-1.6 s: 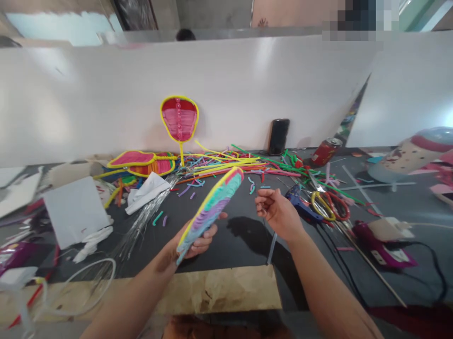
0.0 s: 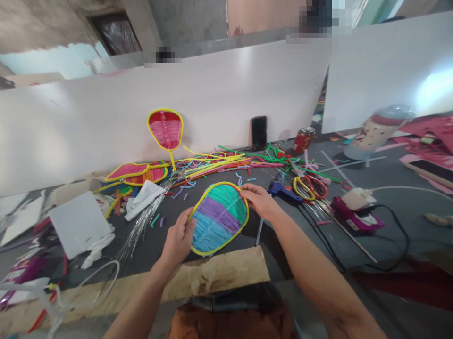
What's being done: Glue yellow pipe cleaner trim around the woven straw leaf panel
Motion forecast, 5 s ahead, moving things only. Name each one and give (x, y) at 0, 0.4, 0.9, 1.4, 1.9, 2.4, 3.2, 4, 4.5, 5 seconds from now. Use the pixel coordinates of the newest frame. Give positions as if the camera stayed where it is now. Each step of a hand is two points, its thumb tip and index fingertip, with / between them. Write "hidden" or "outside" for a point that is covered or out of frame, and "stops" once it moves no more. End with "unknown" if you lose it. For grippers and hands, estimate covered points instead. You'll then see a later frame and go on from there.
teal, purple and blue woven leaf panel with yellow trim: (219, 218) (220, 218) (222, 231) (224, 232) (225, 234) (226, 236) (227, 234) (223, 238) stops
left hand: (196, 219)/(197, 209) (200, 226)/(199, 215) (225, 199)/(230, 192) (224, 196)/(231, 197) (225, 195)/(230, 200) (223, 196)/(229, 202) (225, 197)/(232, 196) (222, 194)/(223, 194) (210, 263)/(213, 226) (200, 270)/(201, 244)
right hand: (238, 192)/(237, 194) (237, 190)/(240, 194) (230, 196)/(231, 198) (234, 197)/(232, 198) (234, 195)/(234, 198) (236, 197)/(234, 199) (235, 196)/(232, 198) (246, 183)/(244, 183) unknown

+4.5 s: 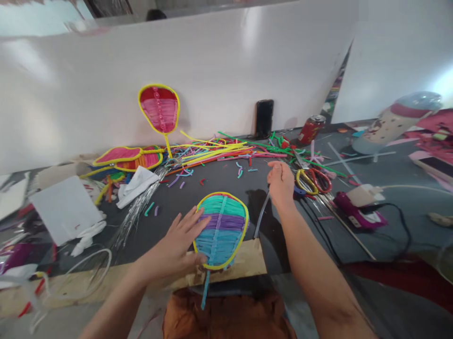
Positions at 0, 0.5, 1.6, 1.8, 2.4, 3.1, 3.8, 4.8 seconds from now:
teal, purple and blue woven leaf panel with yellow trim: (222, 229) (222, 229) (222, 229) (222, 229) (222, 229) (210, 216) stops
yellow pipe cleaner: hidden hidden (199, 146) (219, 116) (276, 156) (281, 210) (252, 252) (277, 230)
left hand: (206, 256)/(210, 218) (195, 261)/(196, 235) (185, 251)/(191, 238) (187, 252)/(189, 234) (205, 287)/(209, 272) (187, 263)/(186, 239) (198, 286)/(199, 248) (196, 250)/(200, 242)

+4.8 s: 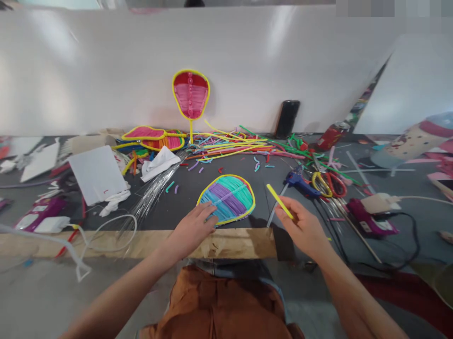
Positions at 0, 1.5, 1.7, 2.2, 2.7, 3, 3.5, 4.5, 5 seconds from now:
teal, purple and blue woven leaf panel with yellow trim: (227, 199) (225, 220) (226, 223) (226, 223) (224, 203) (220, 143) (225, 196) (212, 204) (220, 213)
yellow pipe cleaner: (294, 218) (254, 192) (254, 192) (254, 194) (270, 188) (291, 172) (287, 174) (285, 175) (255, 201)
left hand: (212, 227)/(216, 221) (227, 183)/(222, 191) (228, 185)/(225, 193) (227, 184)/(224, 193) (223, 168)/(222, 175) (196, 137)/(196, 142) (206, 212)/(206, 195) (199, 179)/(201, 171) (238, 186)/(243, 181)
right hand: (278, 211)/(274, 201) (240, 184)/(238, 191) (239, 190)/(238, 194) (240, 196)/(245, 200) (256, 171)/(252, 174) (287, 154)/(284, 158) (286, 155)/(278, 156) (279, 162)/(275, 159) (237, 190)/(238, 189)

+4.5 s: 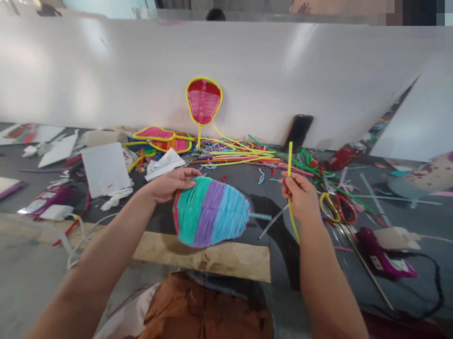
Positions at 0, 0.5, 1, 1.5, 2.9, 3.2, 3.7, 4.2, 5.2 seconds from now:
teal, purple and blue woven leaf panel with yellow trim: (210, 213) (217, 223) (239, 184) (224, 157) (225, 233) (222, 238) (235, 242) (236, 238) (206, 214)
yellow pipe cleaner: (290, 192) (255, 216) (267, 202) (284, 200) (267, 218) (265, 216) (273, 218) (286, 214) (233, 249)
left hand: (199, 186)/(203, 178) (239, 198)/(244, 192) (212, 194)/(221, 190) (207, 181)/(212, 173) (219, 197)/(218, 199) (219, 198)/(221, 200) (228, 211)/(235, 199) (238, 199)/(239, 199) (180, 231)/(186, 238)
right hand: (284, 178)/(281, 174) (237, 202)/(238, 200) (263, 183)/(268, 189) (288, 172)/(279, 173) (255, 193)/(248, 194) (246, 199)/(238, 198) (257, 214)/(242, 214) (262, 216)/(253, 207) (210, 250)/(201, 240)

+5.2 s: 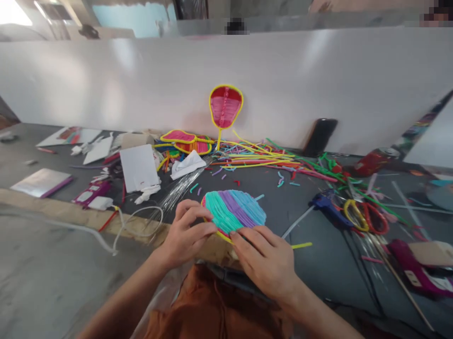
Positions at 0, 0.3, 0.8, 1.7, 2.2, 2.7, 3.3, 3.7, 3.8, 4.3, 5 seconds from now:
teal, purple and blue woven leaf panel with yellow trim: (234, 211) (226, 218) (226, 218) (227, 218) (226, 217) (222, 211) (219, 212) (228, 203) (230, 197) (249, 183) (245, 186)
yellow pipe cleaner: (260, 245) (251, 252) (250, 255) (252, 257) (248, 245) (234, 228) (230, 236) (239, 212) (245, 205) (264, 171) (269, 169)
left hand: (211, 224)/(217, 230) (203, 241)/(203, 227) (206, 242)/(204, 241) (208, 229)/(202, 221) (206, 229)/(201, 221) (199, 227)/(197, 217) (200, 226)/(196, 217) (200, 214)/(201, 208) (203, 205)/(204, 199) (223, 159)/(219, 163) (232, 159)/(230, 158)
right hand: (238, 244)/(230, 234) (224, 250)/(217, 243) (220, 253)/(216, 244) (243, 258)/(234, 255) (247, 245)/(237, 245) (234, 226)/(231, 226) (230, 234)/(228, 234) (245, 212)/(239, 211) (252, 204)/(246, 203) (269, 174)/(263, 173) (275, 175)/(270, 174)

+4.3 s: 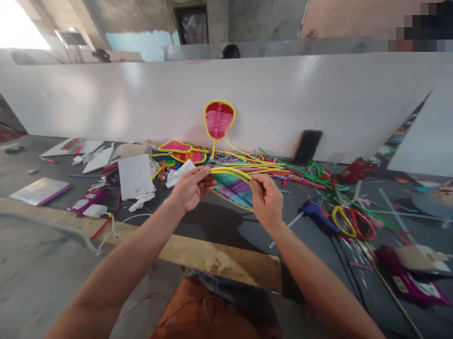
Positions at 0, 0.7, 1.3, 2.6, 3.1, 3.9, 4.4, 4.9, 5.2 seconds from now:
teal, purple and blue woven leaf panel with yellow trim: (235, 189) (232, 193) (233, 205) (243, 226) (250, 235) (242, 228) (241, 225) (240, 223) (236, 218)
yellow pipe cleaner: (249, 178) (254, 177) (252, 189) (259, 205) (266, 202) (261, 208) (258, 209) (258, 207) (255, 206)
left hand: (212, 168)/(209, 171) (219, 167)/(219, 166) (222, 176)/(221, 178) (227, 194)/(230, 196) (231, 205)/(230, 192) (222, 192)/(223, 195) (220, 187)/(217, 189) (219, 186)/(217, 188) (216, 185)/(214, 187)
right hand: (253, 181)/(248, 181) (259, 182)/(256, 181) (259, 198)/(253, 192) (260, 205)/(249, 200) (267, 200)/(263, 208) (266, 214)/(251, 206) (264, 213)/(253, 210) (263, 209)/(254, 212) (261, 213)/(254, 213)

